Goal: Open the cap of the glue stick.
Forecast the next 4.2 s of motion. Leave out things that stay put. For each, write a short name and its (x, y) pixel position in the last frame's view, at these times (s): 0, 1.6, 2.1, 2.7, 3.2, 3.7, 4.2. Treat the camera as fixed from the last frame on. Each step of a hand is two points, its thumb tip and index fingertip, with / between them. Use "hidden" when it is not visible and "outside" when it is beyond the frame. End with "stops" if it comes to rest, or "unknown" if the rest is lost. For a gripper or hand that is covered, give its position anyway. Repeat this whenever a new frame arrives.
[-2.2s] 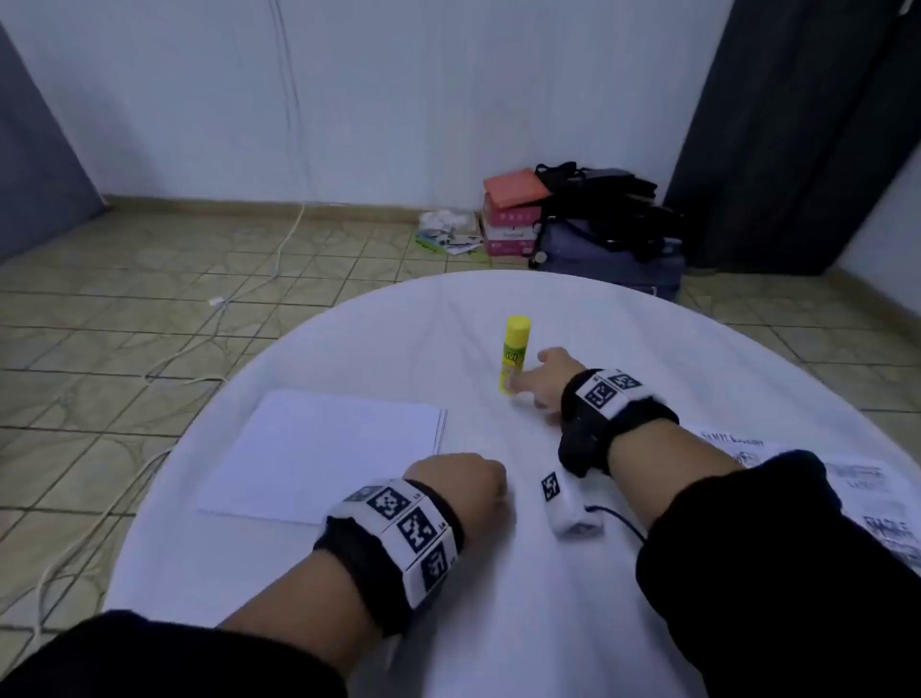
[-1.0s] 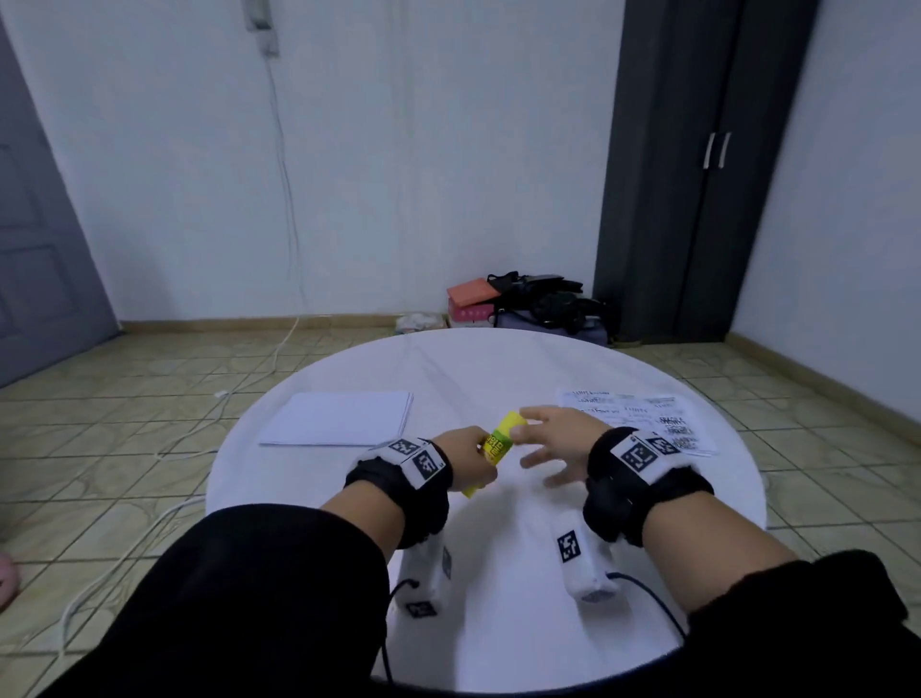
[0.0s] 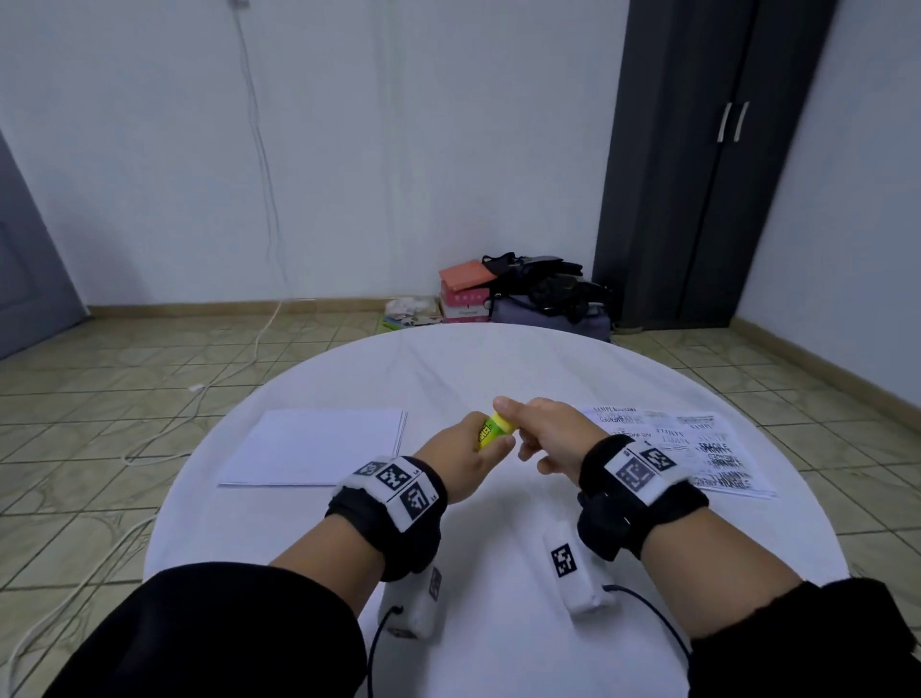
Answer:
yellow glue stick: (488, 435) (417, 489) (415, 483) (473, 407) (475, 418) (470, 424) (475, 428)
yellow glue stick cap: (504, 422) (431, 414) (424, 405) stops
left hand: (510, 434)/(493, 440) (418, 472)/(416, 486) (421, 464)/(418, 475) (482, 398)/(460, 392) (481, 405)/(470, 405) (481, 410)/(469, 410) (479, 412)/(468, 413)
right hand: (495, 401)/(507, 428) (430, 415)/(434, 406) (446, 434)/(442, 403) (485, 448)/(487, 434) (499, 435)/(491, 446) (494, 435)/(484, 462) (518, 420)/(489, 470)

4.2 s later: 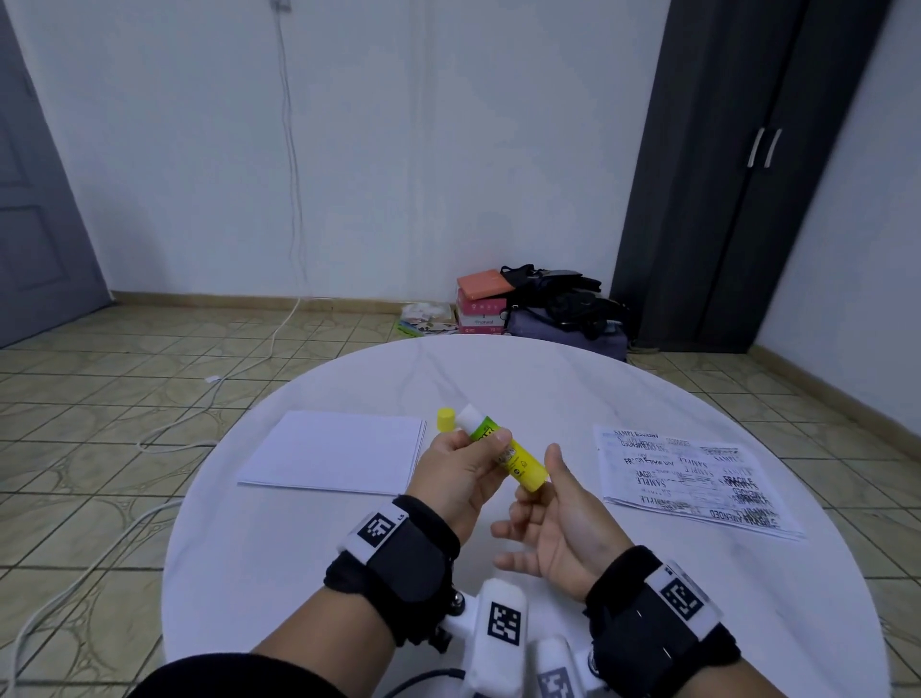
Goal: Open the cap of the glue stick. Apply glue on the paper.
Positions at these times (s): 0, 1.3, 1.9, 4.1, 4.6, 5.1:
yellow glue stick: (502, 448) (490, 453) (405, 490) (389, 491) stops
printed paper sheet: (691, 476) (691, 476) (691, 476) (686, 458) (687, 463) (668, 455)
left hand: (507, 432)/(497, 432) (498, 437)/(488, 437) (419, 500)/(410, 472) (630, 444)/(611, 465) (607, 480)/(595, 473) (607, 476)/(588, 474)
right hand: (546, 442)/(514, 492) (528, 452)/(504, 505) (628, 514)/(635, 505) (633, 468)/(659, 494) (674, 493)/(673, 476) (657, 497)/(654, 488)

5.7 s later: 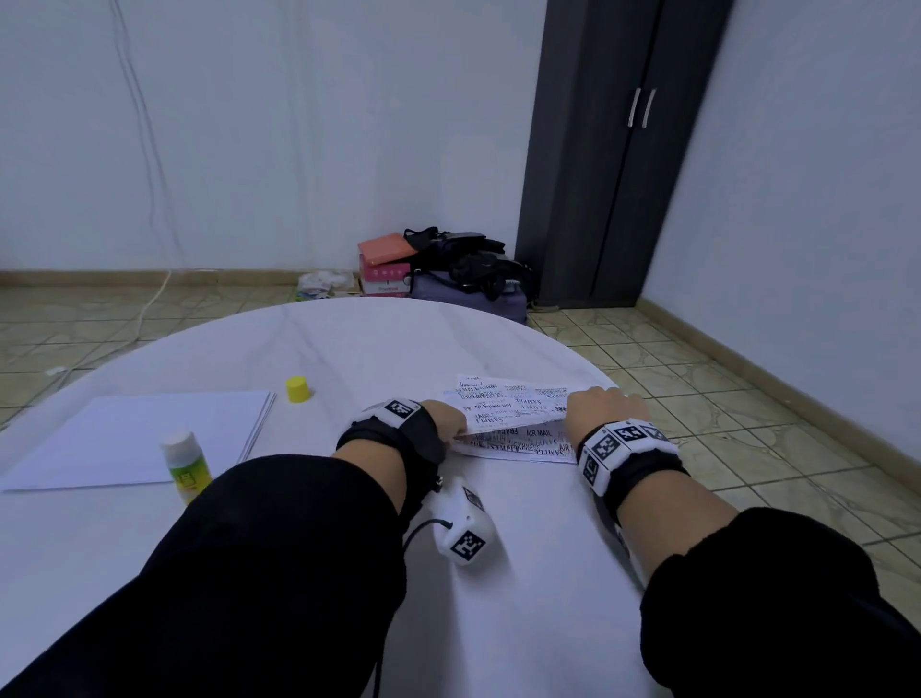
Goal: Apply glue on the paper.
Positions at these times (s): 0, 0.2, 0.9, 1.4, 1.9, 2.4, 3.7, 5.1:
yellow glue stick: (189, 469) (189, 469) (189, 469) (189, 469) (200, 455) (289, 426) (384, 451) (227, 577)
printed paper sheet: (511, 407) (494, 428) (361, 549) (340, 572) stops
left hand: (460, 426)/(458, 428) (434, 464)/(434, 466) (251, 618)/(263, 522) (243, 647)/(251, 585) (227, 620)/(242, 556) (239, 624)/(255, 561) (234, 635)/(258, 561) (232, 651)/(251, 565)
right hand: (585, 411)/(576, 412) (578, 431)/(563, 442) (465, 564)/(430, 551) (355, 532)/(373, 544) (168, 470)/(207, 454) (300, 436)/(306, 417) (368, 438)/(406, 447) (204, 582)/(257, 569)

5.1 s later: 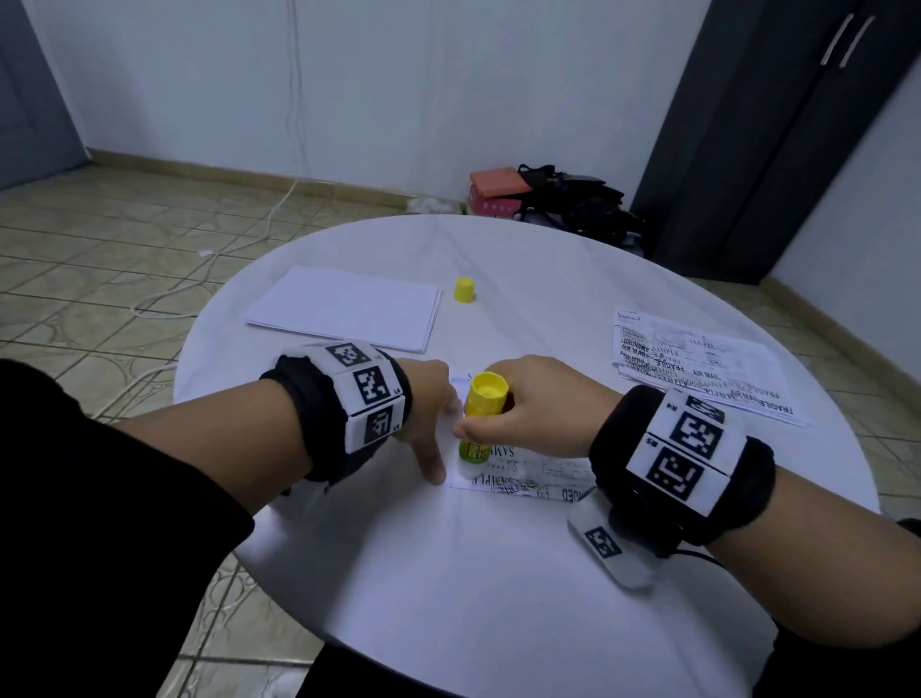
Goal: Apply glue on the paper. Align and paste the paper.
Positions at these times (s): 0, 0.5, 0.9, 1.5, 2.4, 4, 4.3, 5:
yellow glue stick: (482, 417) (630, 441) (652, 358) (666, 418) (728, 395) (718, 388) stops
left hand: (445, 486)/(444, 427) (442, 488)/(454, 404) (453, 497)/(444, 415) (441, 480)/(448, 396) (438, 479)/(446, 403) (315, 331)/(302, 260) (315, 330)/(303, 245) (288, 282)/(285, 285)
right hand: (450, 420)/(485, 422) (593, 446)/(612, 443) (621, 351)/(650, 371) (626, 417)/(676, 422) (702, 425)/(715, 397) (396, 335)/(412, 339) (404, 328)/(414, 325) (391, 354)/(399, 341)

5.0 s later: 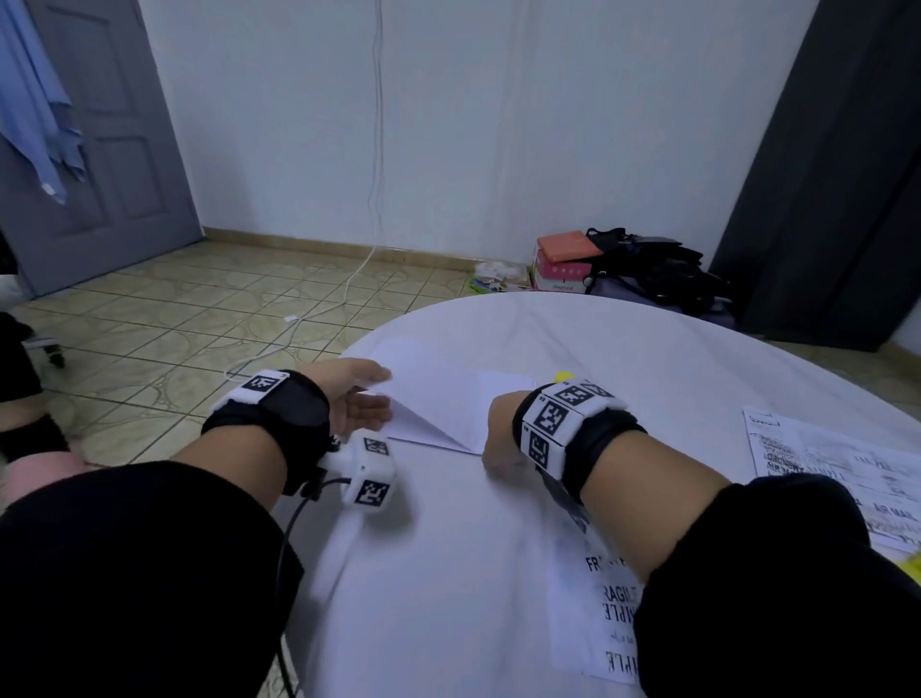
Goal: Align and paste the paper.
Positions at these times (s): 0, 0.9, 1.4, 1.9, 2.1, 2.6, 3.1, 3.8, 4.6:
blank white paper sheet: (443, 394) (419, 387) (450, 389) (556, 384) (648, 454) (704, 590) (703, 600) stops
left hand: (387, 383)/(384, 386) (383, 389)/(379, 393) (388, 394)/(381, 403) (462, 407)/(454, 388) (524, 493)/(515, 384) (566, 620)/(592, 595) (571, 634)/(591, 603) (577, 643)/(595, 609) (576, 648)/(593, 609)
right hand: (495, 469)/(507, 457) (463, 423)/(467, 404) (531, 411)/(522, 411) (654, 430)/(653, 438) (777, 531)/(789, 468) outside outside outside/(908, 692) outside/(907, 691)

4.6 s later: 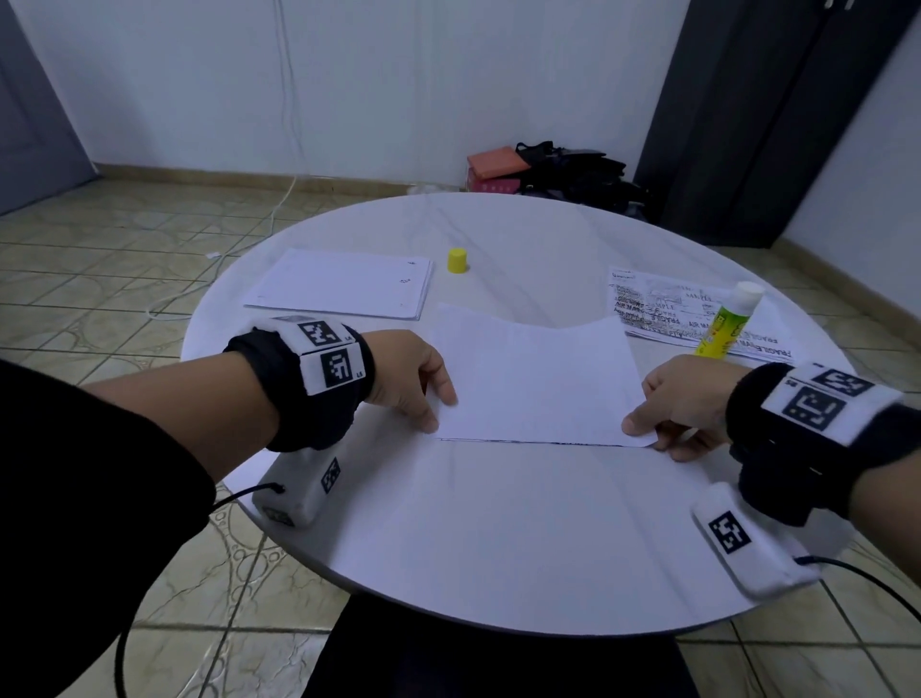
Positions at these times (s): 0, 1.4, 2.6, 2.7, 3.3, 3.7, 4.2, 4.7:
blank white paper sheet: (532, 380) (534, 383) (534, 384) (535, 384) (533, 385) (534, 385) (531, 390) (471, 345)
left hand: (438, 426)/(453, 401) (437, 429)/(455, 402) (440, 430)/(458, 400) (440, 431)/(458, 401) (435, 425)/(455, 396) (433, 430)/(454, 398) (430, 437)/(442, 376) (652, 442)/(614, 389)
right hand: (636, 435)/(657, 411) (639, 436)/(667, 407) (639, 435)/(666, 410) (639, 435)/(667, 411) (628, 424)/(663, 417) (631, 433)/(663, 420) (633, 423)/(619, 375) (632, 428)/(619, 384)

